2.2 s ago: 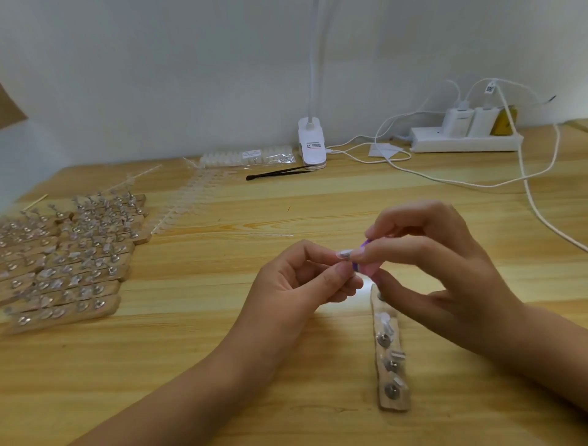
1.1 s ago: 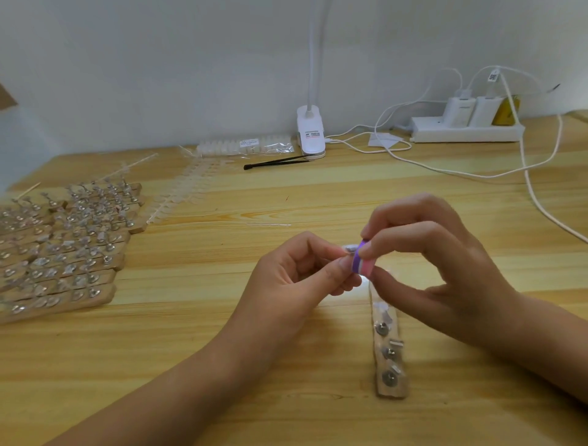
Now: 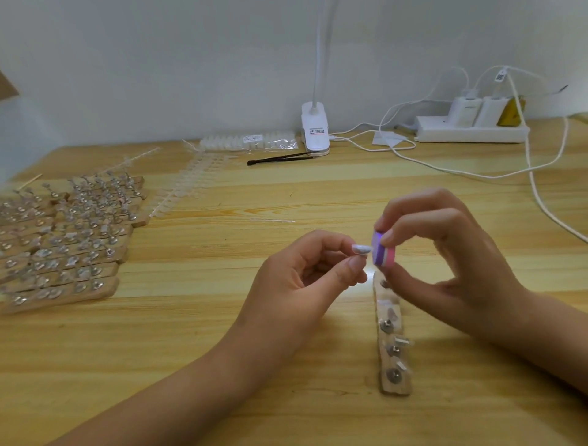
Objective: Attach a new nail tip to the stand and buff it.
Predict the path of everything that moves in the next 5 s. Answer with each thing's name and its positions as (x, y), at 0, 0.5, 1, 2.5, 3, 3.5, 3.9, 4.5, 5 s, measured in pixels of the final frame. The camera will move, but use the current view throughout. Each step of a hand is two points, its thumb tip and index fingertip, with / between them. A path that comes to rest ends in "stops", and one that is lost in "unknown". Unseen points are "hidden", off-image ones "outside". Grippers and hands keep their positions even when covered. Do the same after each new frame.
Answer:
pink and purple nail buffer: (383, 249) (379, 262) (377, 261) (380, 251) (385, 243) (381, 243) (387, 222) (399, 198) (389, 206)
metal nail stand with clear tip: (361, 255) (358, 252) (356, 251) (355, 251) (353, 248) (362, 252) (364, 253) (394, 299) (390, 308)
wooden base with nail stands: (392, 334) (392, 334) (392, 334) (392, 334) (392, 334) (392, 334) (392, 334) (392, 334) (402, 342)
left hand: (363, 262)/(369, 256) (362, 260)/(366, 255) (361, 258)/(368, 251) (357, 258)/(360, 256) (354, 257)/(350, 260) (363, 259)/(358, 264) (367, 262)/(365, 261) (385, 293)/(398, 287) (388, 285)/(384, 280)
right hand: (376, 256)/(381, 235) (375, 258)/(377, 239) (373, 259)/(377, 241) (377, 254)/(381, 229) (380, 253)/(395, 216) (379, 250)/(382, 217) (383, 236)/(390, 200) (393, 212)/(404, 183) (388, 217)/(384, 191)

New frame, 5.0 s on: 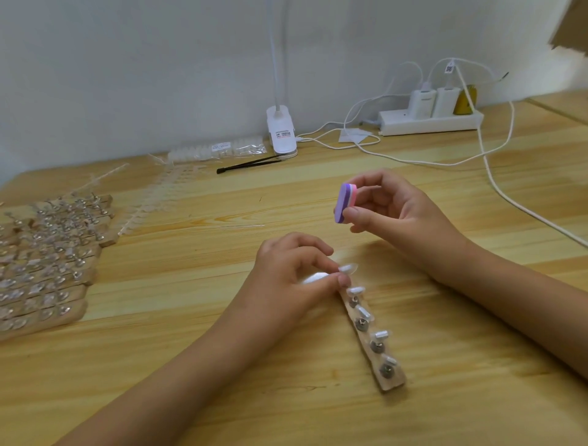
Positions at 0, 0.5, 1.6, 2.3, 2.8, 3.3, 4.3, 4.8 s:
pink and purple nail buffer: (345, 202) (348, 201) (332, 238) (326, 248) (325, 242) (321, 256) (326, 237) (326, 231)
metal nail stand with clear tip: (346, 275) (315, 238) (318, 246) (314, 246) stops
left hand: (351, 278)/(347, 274) (316, 240)/(320, 235) (316, 252)/(325, 249) (317, 251)/(324, 250) (315, 244)/(321, 244) stops
right hand: (345, 213)/(341, 188) (346, 212)/(344, 186) (334, 243)/(328, 222) (329, 250)/(318, 242) (327, 248)/(318, 231) (324, 256)/(317, 240) (329, 246)/(323, 226) (330, 244)/(321, 220)

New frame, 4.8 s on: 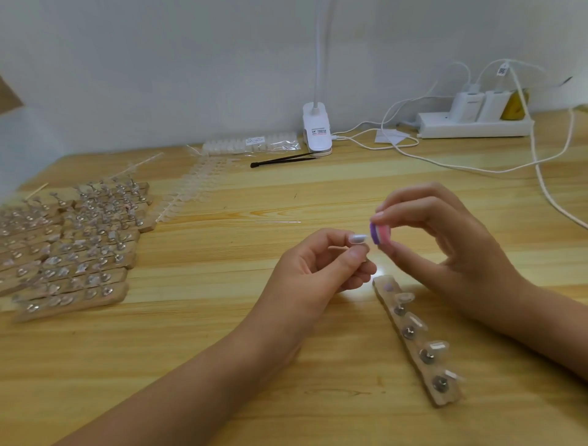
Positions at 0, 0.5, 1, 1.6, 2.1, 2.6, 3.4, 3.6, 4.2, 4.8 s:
pink and purple nail buffer: (379, 233) (381, 233) (395, 232) (399, 234) (404, 236) stops
metal nail stand with clear tip: (358, 245) (362, 246) (361, 243) (370, 247) (370, 252) (366, 252) (380, 264) (374, 259) (372, 247) (374, 249)
left hand: (366, 248)/(373, 246) (366, 251)/(374, 248) (363, 248)/(369, 249) (371, 251)/(373, 248) (375, 258)/(379, 257) (370, 258)/(370, 261) (385, 264)/(392, 268) (380, 259)/(382, 265) (372, 252)/(376, 252) (376, 255)/(383, 250)
right hand: (382, 246)/(375, 221) (380, 243)/(375, 220) (395, 242)/(376, 230) (376, 252)/(369, 235) (376, 254)/(368, 246) (378, 255)/(364, 245) (387, 250)/(364, 233) (380, 242)/(366, 240) (381, 255)/(369, 234) (386, 243)/(372, 216)

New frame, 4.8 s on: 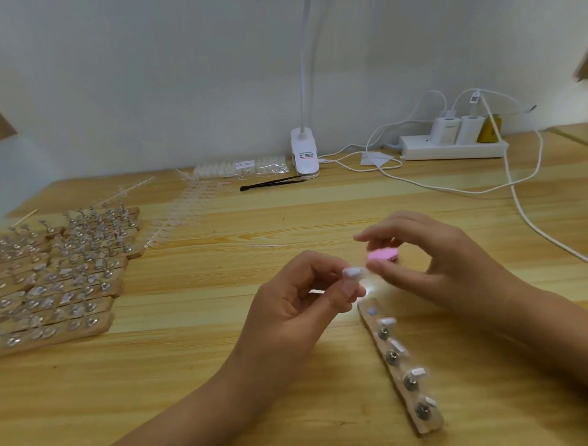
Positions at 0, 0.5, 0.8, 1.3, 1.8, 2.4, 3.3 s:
pink and purple nail buffer: (383, 255) (368, 243) (360, 256) (362, 266) (360, 261) (369, 257) (358, 271)
metal nail stand with clear tip: (352, 277) (337, 264) (344, 274) stops
left hand: (355, 282)/(360, 277) (339, 271)/(348, 266) (350, 278)/(357, 278) (342, 278)/(356, 274) (343, 279)/(356, 275) (348, 277)/(353, 277) (348, 283)/(348, 289)
right hand: (367, 268)/(354, 241) (376, 252)/(366, 224) (365, 262)/(358, 239) (363, 270)/(355, 248) (362, 271)/(353, 244) (364, 271)/(359, 238) (362, 272)/(352, 253)

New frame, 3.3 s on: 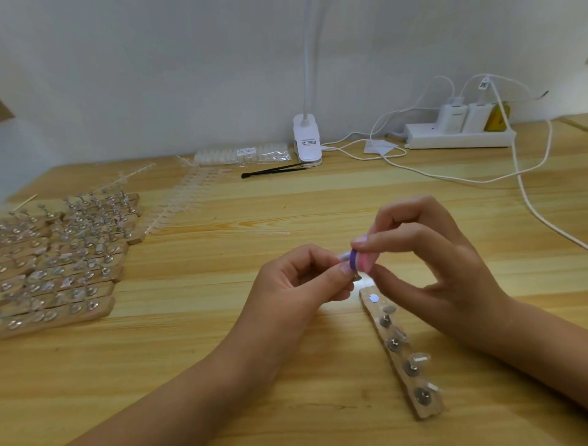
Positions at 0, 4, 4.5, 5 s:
pink and purple nail buffer: (362, 257) hidden (394, 236) (394, 236)

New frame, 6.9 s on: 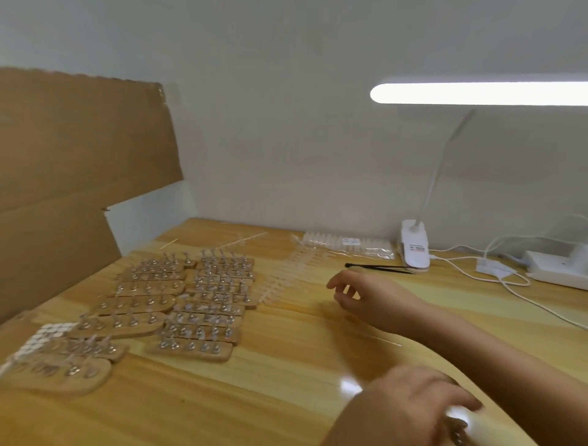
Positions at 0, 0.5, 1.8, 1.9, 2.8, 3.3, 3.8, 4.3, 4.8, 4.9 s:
wooden base with nail stands: (190, 350) (190, 350) (190, 350) (190, 350) (190, 350) (190, 349) (196, 363) outside outside outside
strip of clear nail tips: (300, 276) hidden (317, 278) (317, 278) (317, 278) (315, 277) (363, 261) (442, 298) (499, 344) (489, 335)

